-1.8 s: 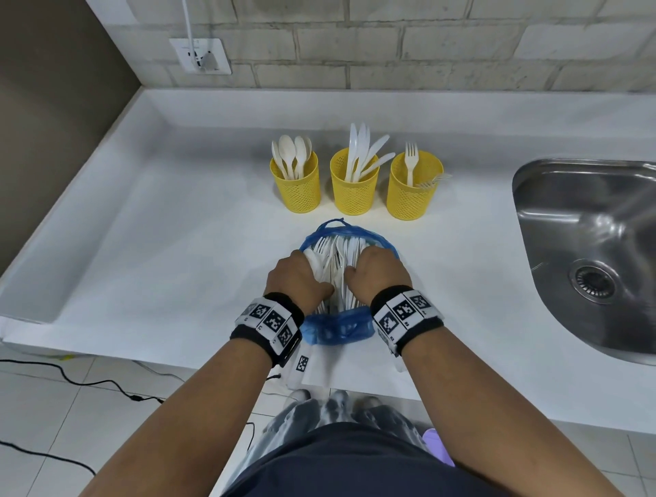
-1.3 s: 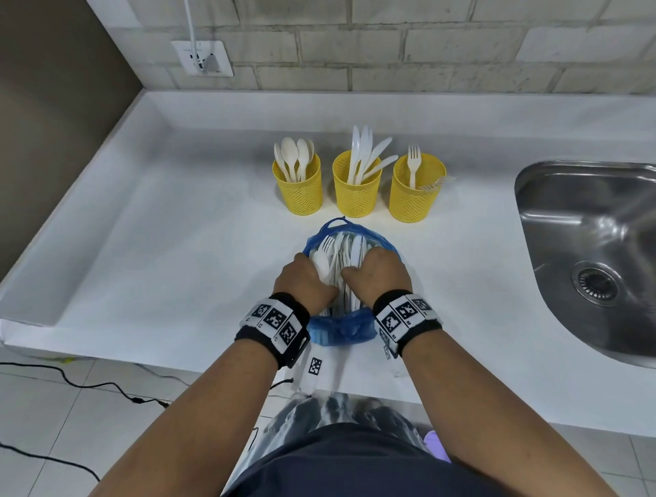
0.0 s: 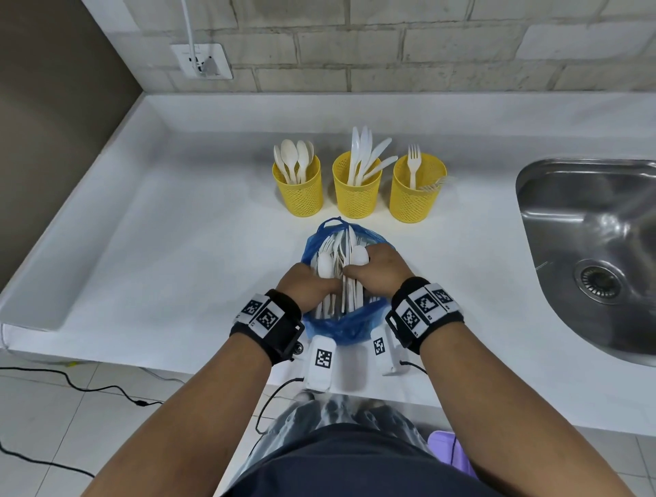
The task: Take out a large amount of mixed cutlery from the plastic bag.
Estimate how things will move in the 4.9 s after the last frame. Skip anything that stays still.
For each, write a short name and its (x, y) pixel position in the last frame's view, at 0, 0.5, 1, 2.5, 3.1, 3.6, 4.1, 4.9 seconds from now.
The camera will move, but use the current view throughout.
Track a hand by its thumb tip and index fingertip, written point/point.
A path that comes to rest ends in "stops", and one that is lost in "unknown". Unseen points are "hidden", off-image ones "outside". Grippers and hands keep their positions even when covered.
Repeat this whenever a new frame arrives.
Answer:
bunch of mixed white plastic cutlery: (340, 266) (344, 265) (345, 258) (339, 259) (336, 257) (338, 255) (339, 245) (328, 213)
left hand: (340, 284)/(334, 281) (348, 295)/(350, 270) (341, 281)/(328, 253) (346, 287)/(344, 262) (343, 283)/(339, 273) (352, 281)/(345, 260) (348, 276)/(346, 245) (360, 229)/(342, 197)
right hand: (346, 271)/(350, 274) (362, 266)/(363, 272) (360, 264)/(359, 259) (356, 254)/(361, 259) (352, 253)/(356, 248) (356, 255)/(353, 245) (364, 224)/(356, 188) (368, 224)/(369, 189)

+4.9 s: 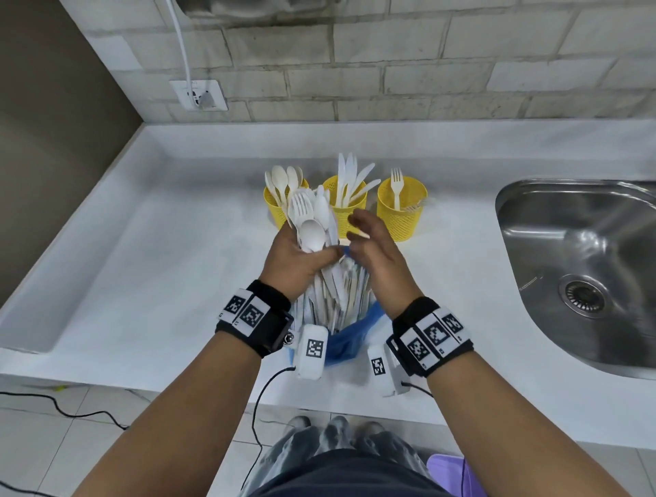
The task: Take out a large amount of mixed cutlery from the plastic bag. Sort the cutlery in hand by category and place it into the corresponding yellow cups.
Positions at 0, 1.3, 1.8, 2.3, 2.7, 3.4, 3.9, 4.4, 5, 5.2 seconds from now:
bunch of mixed white plastic cutlery: (314, 234) (307, 207) (323, 222) (330, 225) (316, 213) (293, 218) (277, 208) (262, 207) (245, 187) (247, 185)
left hand: (344, 248)/(327, 219) (343, 234)/(339, 226) (361, 246)/(349, 222) (368, 238)/(360, 217) (349, 233)/(344, 211) (331, 236)/(319, 193) (304, 224)/(296, 191) (282, 230)/(278, 225) (269, 203)/(260, 171) (270, 202)/(262, 183)
right hand: (350, 244)/(352, 210) (328, 255)/(314, 255) (340, 227)/(316, 221) (342, 236)/(325, 228) (364, 217)/(351, 201) (333, 225)/(330, 209) (325, 224)/(332, 195) (277, 229)/(272, 219) (252, 205)/(255, 205) (258, 191)/(259, 186)

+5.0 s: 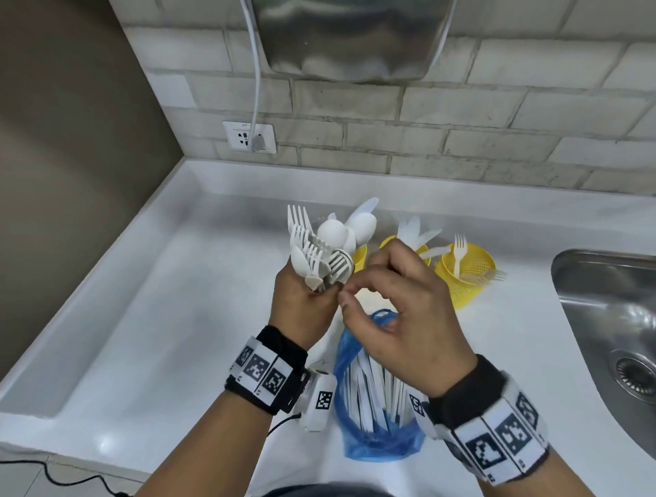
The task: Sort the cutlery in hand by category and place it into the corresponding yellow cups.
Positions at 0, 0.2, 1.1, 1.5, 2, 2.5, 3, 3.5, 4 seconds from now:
bunch of mixed white plastic cutlery: (323, 256) (319, 251) (323, 255) (326, 250) (330, 254) (333, 256) (334, 255) (339, 246) (337, 242)
bunch of white plastic spoons: hidden hidden (433, 195) (418, 241) (401, 249) (425, 240) (452, 226) (406, 249) (388, 261)
left hand: (346, 276)/(343, 242) (344, 272)/(335, 250) (356, 271)/(349, 264) (359, 266)/(354, 261) (368, 265)/(367, 246) (372, 276)/(370, 268) (368, 277)/(358, 285) (375, 265)/(371, 266) (372, 261)/(366, 260)
right hand: (349, 290)/(352, 291) (353, 273)/(355, 268) (461, 185)/(461, 186) (387, 242)/(392, 232) (365, 247)/(369, 249) (394, 227)/(397, 233) (456, 208)/(449, 203) (418, 225)/(381, 243) (385, 240)/(368, 263)

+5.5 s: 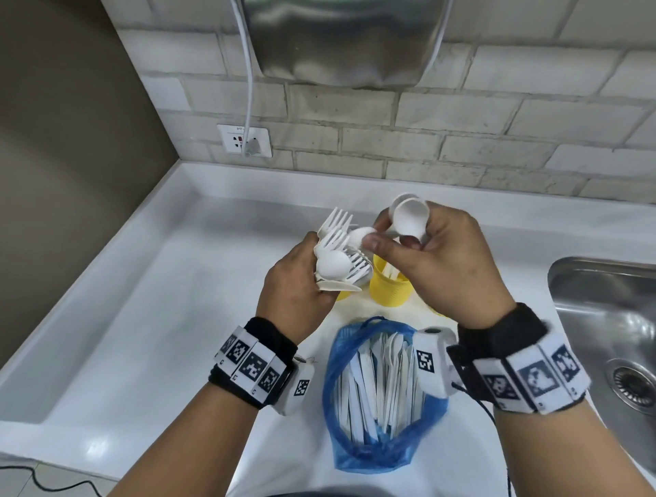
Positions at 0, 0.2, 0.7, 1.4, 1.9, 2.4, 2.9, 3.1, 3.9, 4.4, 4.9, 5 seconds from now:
bunch of mixed white plastic cutlery: (338, 258) (335, 256) (323, 244) (326, 252) (344, 254) (360, 255) (345, 247) (350, 247) (340, 244) (340, 249) (345, 245) (350, 245)
bunch of white plastic spoons: (409, 225) (438, 205) (465, 220) (381, 261) (381, 260) (389, 257) (378, 262) (391, 251) (402, 241) (446, 221) (428, 229) (425, 229)
left hand: (349, 277)/(333, 251) (346, 274)/(335, 246) (345, 258)/(326, 249) (362, 272)/(357, 277) (376, 281)/(372, 282) (376, 283)/(369, 287) (370, 271)/(367, 276) (379, 267)/(371, 271) (372, 260)/(365, 263) (376, 269)/(367, 279) (380, 265)/(374, 270) (385, 266)/(380, 274)
right hand: (371, 234)/(381, 234) (400, 206)/(407, 220) (441, 206)/(443, 227) (388, 251)/(370, 269) (383, 243)/(357, 250) (382, 250)/(363, 261) (383, 248)/(354, 246) (381, 254)/(361, 257) (372, 256)/(373, 252) (415, 226)/(411, 234) (406, 221)/(401, 240) (406, 222)/(394, 236)

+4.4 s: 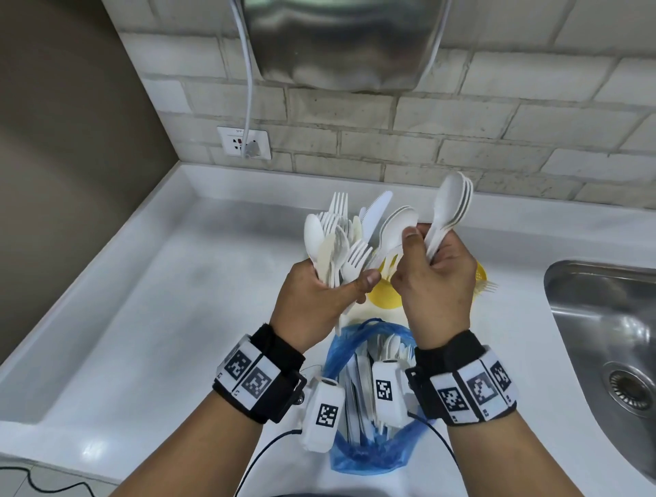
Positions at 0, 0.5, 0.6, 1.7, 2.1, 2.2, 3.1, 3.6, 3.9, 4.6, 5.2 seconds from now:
bunch of mixed white plastic cutlery: (337, 251) (342, 247) (347, 247) (343, 245) (346, 249) (347, 250) (340, 250) (334, 250) (296, 237) (330, 248) (326, 246)
bunch of white plastic spoons: (442, 223) (424, 231) (421, 232) (444, 231) (462, 222) (429, 231) (428, 209) (469, 181) (558, 175) (452, 221) (381, 241)
left hand: (373, 270)/(364, 281) (376, 267)/(371, 272) (382, 268)/(376, 276) (359, 259)/(343, 255) (341, 266)/(328, 251) (334, 268)/(327, 252) (334, 271)/(317, 263) (338, 267)/(316, 270) (317, 258)/(301, 263) (348, 265)/(328, 276) (367, 263)/(362, 268)
right hand: (411, 228)/(407, 237) (403, 224)/(397, 242) (402, 224)/(390, 238) (445, 225)/(426, 245) (420, 219)/(420, 236) (380, 243)/(386, 237) (375, 233)/(378, 235) (420, 194)/(409, 216) (497, 177)/(467, 199) (425, 213)/(415, 235) (403, 232)/(358, 253)

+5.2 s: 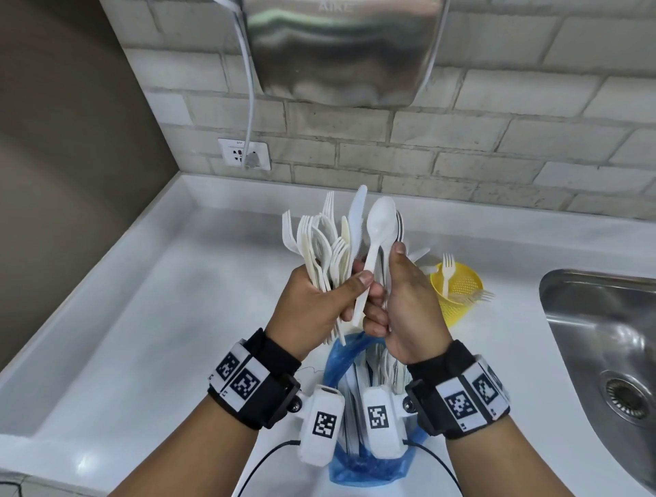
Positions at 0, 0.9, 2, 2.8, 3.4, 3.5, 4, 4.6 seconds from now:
bunch of mixed white plastic cutlery: (326, 256) (318, 255) (295, 266) (260, 261) (280, 257) (280, 256) (285, 256) (299, 267)
bunch of white plastic spoons: (379, 251) (411, 246) (420, 250) (430, 217) (331, 248) (328, 252) (330, 265) (330, 265)
left hand: (366, 273)/(360, 278) (353, 269)/(357, 262) (329, 266)/(345, 272) (291, 256)/(301, 266) (309, 261)/(307, 286) (312, 260)/(310, 283) (315, 261)/(310, 282) (315, 282)/(321, 270)
right hand: (400, 242)/(357, 263) (402, 237)/(390, 252) (388, 229)/(377, 281) (405, 203)/(395, 223) (317, 247)/(329, 262) (318, 252)/(331, 262) (358, 221)/(355, 216) (345, 236)/(349, 202)

